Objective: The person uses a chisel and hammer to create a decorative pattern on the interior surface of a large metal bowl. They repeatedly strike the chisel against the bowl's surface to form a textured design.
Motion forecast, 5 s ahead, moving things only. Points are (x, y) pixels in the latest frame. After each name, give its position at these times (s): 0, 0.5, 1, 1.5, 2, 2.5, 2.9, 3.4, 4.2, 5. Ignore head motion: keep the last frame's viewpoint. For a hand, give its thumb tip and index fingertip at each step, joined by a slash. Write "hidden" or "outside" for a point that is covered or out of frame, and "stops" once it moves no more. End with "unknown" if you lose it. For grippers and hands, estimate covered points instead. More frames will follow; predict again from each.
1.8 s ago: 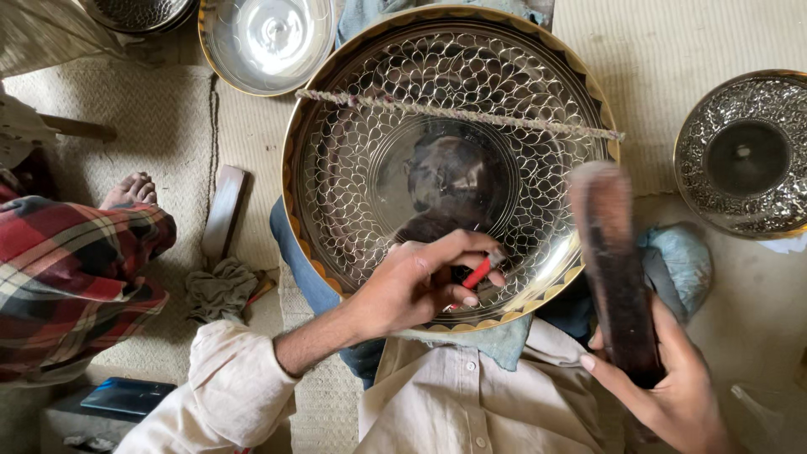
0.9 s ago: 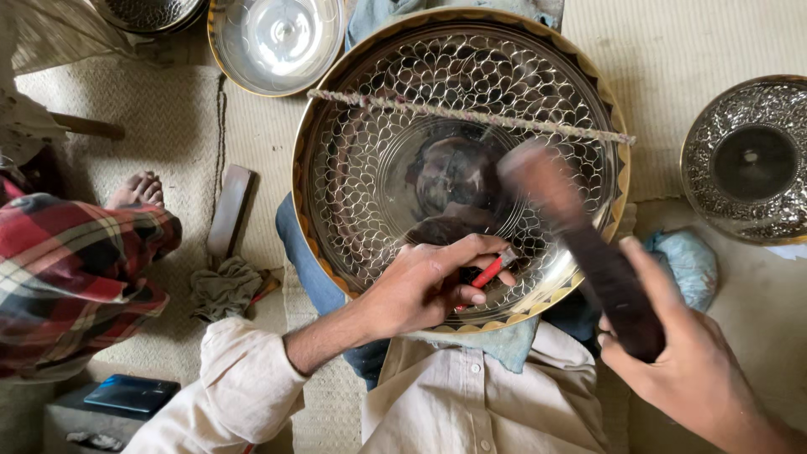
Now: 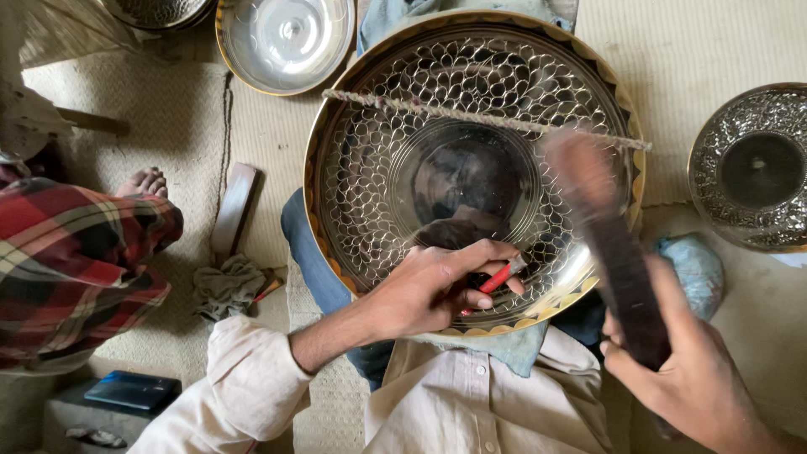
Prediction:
red-handled metal chisel: (498, 279) (499, 277) (495, 272) (496, 274) (488, 254) (491, 252) (493, 251) (497, 251) (500, 253) (504, 253)
dark wooden stick hammer: (615, 259) (622, 249) (564, 266) (574, 262) (646, 254) (627, 215) (772, 163) (594, 203) (572, 235) (636, 172)
left hand: (462, 300)/(520, 251) (455, 304)/(517, 260) (465, 294)/(511, 246) (468, 291)/(511, 246) (490, 280)/(495, 223) (498, 281)/(489, 219) (502, 280)/(491, 220) (502, 277)/(496, 219) (504, 276)/(501, 219) (509, 279)/(507, 222)
right hand: (609, 347)/(631, 253) (614, 340)/(656, 250) (614, 352)/(610, 259) (610, 346)/(614, 254) (618, 332)/(654, 253) (643, 305)/(666, 213) (674, 262)/(700, 224) (645, 282)/(615, 177) (673, 291)/(611, 220) (650, 275)/(661, 142)

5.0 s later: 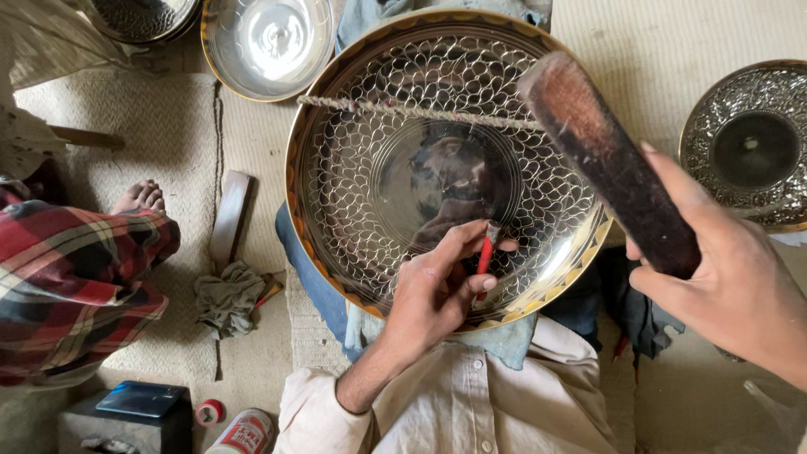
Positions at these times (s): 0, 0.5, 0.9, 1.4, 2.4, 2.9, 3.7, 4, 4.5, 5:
dark wooden stick hammer: (610, 166) (575, 208) (602, 178) (558, 239) (640, 162) (598, 200) (586, 191) (553, 238) (561, 230) (576, 208)
left hand: (493, 280)/(487, 224) (490, 279)/(486, 224) (489, 280)/(484, 229) (484, 283)/(483, 229) (485, 281)/(480, 235) (477, 282)/(471, 229) (476, 281)/(471, 230) stops
right hand: (632, 267)/(631, 136) (642, 279)/(606, 183) (634, 277)/(633, 153) (651, 295)/(594, 211) (653, 268)/(669, 153) (653, 258)/(655, 159) (629, 274)/(609, 149) (667, 293)/(588, 223) (633, 280)/(593, 185) (637, 280)/(605, 170)

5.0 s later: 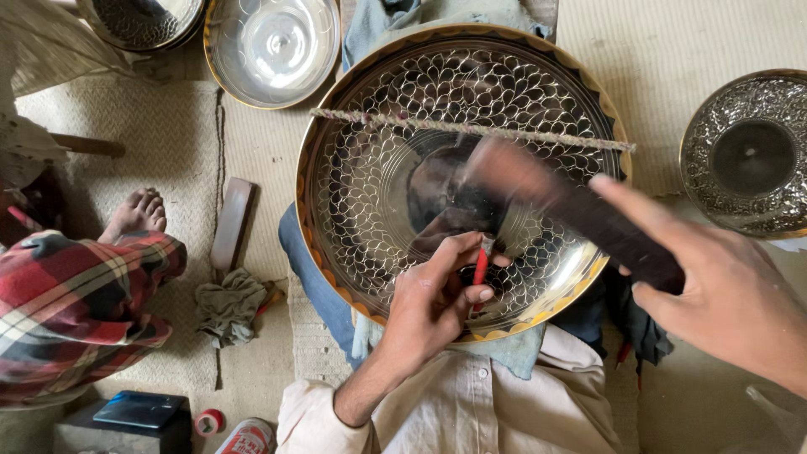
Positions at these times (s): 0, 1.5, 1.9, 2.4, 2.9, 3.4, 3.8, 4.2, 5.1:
red-handled metal chisel: (482, 266) (486, 268) (488, 266) (488, 269) (487, 269) (482, 266) (469, 249) (489, 278) (494, 277)
dark wooden stick hammer: (577, 214) (570, 247) (579, 228) (576, 251) (597, 228) (638, 188) (682, 241) (666, 255) (644, 239)
left hand: (480, 289)/(480, 238) (483, 290)/(489, 241) (487, 288)/(489, 237) (481, 291)/(493, 243) (487, 288)/(495, 239) (483, 287)/(483, 236) (475, 276)/(476, 228) (482, 297)/(506, 249) (485, 302)/(510, 261)
right hand: (638, 287)/(607, 177) (643, 304)/(605, 207) (645, 292)/(609, 203) (639, 304)/(608, 213) (639, 301)/(630, 195) (636, 283)/(667, 158) (609, 291)/(645, 253) (592, 321)/(625, 300) (621, 320)/(650, 244)

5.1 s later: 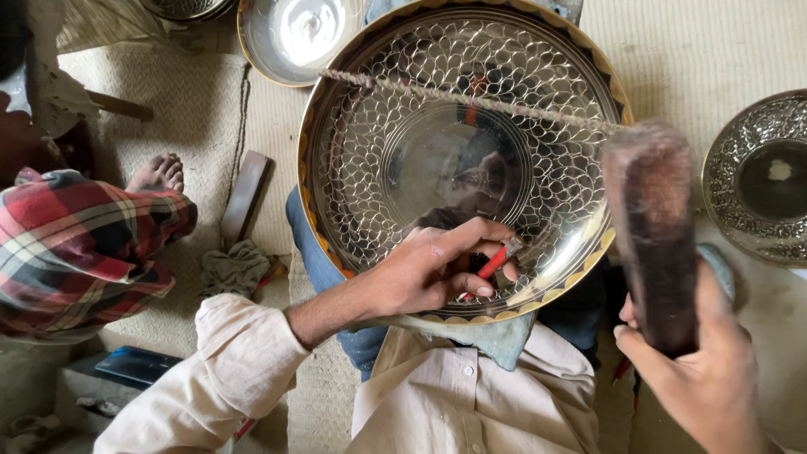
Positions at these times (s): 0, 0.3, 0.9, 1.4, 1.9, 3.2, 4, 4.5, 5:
red-handled metal chisel: (494, 262) (496, 264) (498, 262) (498, 264) (501, 266) (480, 232) (501, 242) (498, 247) (499, 255)
dark wooden stick hammer: (656, 242) (574, 262) (668, 229) (694, 220) (684, 214) (617, 259) (740, 271) (771, 206) (592, 235)
left hand: (482, 287)/(512, 247) (479, 286)/(516, 240) (485, 285)/(519, 240) (483, 287)/(517, 243) (482, 289)/(519, 247) (475, 253)/(505, 212) (500, 268)/(512, 215) (501, 276)/(508, 220) (502, 278)/(514, 227)
right hand: (623, 325)/(661, 248) (612, 327)/(641, 241) (627, 317)/(691, 221) (632, 314)/(678, 225) (635, 323)/(656, 239) (612, 322)/(660, 259) (642, 308)/(695, 271) (686, 287)/(721, 261) (650, 291)/(655, 192)

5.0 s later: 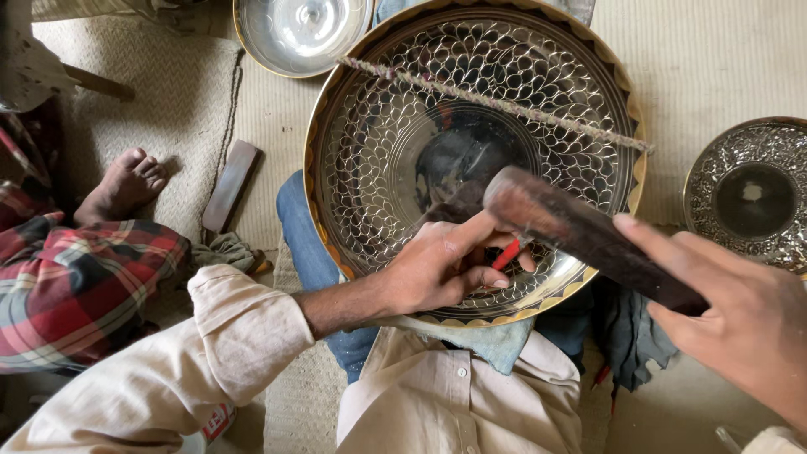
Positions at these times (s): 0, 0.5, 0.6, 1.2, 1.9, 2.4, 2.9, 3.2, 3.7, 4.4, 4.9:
dark wooden stick hammer: (593, 241) (638, 207) (615, 219) (676, 191) (666, 209) (604, 253) (692, 230) (593, 254) (601, 245) (600, 248) (658, 237)
left hand: (507, 278)/(524, 228) (507, 272)/(524, 222) (507, 271)/(527, 220) (508, 276)/(525, 224) (511, 280)/(531, 227) (512, 280)/(537, 231) (510, 278)/(537, 232) (509, 279)/(538, 234) (505, 281)/(541, 233) (510, 284)/(542, 248) (511, 285)/(540, 238)
right hand: (645, 298)/(657, 203) (655, 297)/(661, 233) (647, 293)/(663, 200) (636, 290)/(672, 182) (644, 309)/(660, 212) (641, 307)/(683, 218) (637, 302)/(686, 215) (630, 300)/(661, 219) (637, 295)/(680, 214) stops

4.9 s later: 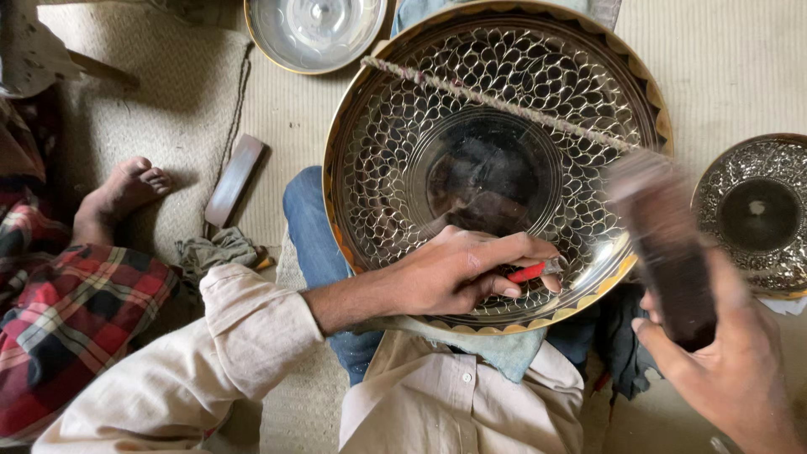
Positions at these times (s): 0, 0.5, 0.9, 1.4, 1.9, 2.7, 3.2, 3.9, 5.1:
red-handled metal chisel: (530, 271) (523, 269) (519, 245) (522, 268) (523, 270) (527, 270) (529, 272) (527, 275) (530, 266)
dark wooden stick hammer: (666, 252) (611, 280) (700, 329) (732, 369) (620, 274) (713, 243) (625, 270) (608, 272) (695, 324)
left hand: (521, 294)/(553, 249) (515, 282)/(552, 237) (507, 270)/(544, 218) (508, 290)/(550, 248) (492, 278)/(551, 249) (500, 286)/(551, 250) (510, 287)/(561, 250) (512, 289)/(556, 259) (508, 278)/(559, 252)
right hand: (641, 320)/(692, 231) (643, 327)/(672, 264) (584, 315)/(670, 289) (677, 341)/(709, 352) (621, 334)/(656, 276) (627, 319)/(673, 263) (621, 322)/(667, 253) (636, 322)/(689, 253) (587, 309)/(691, 295)

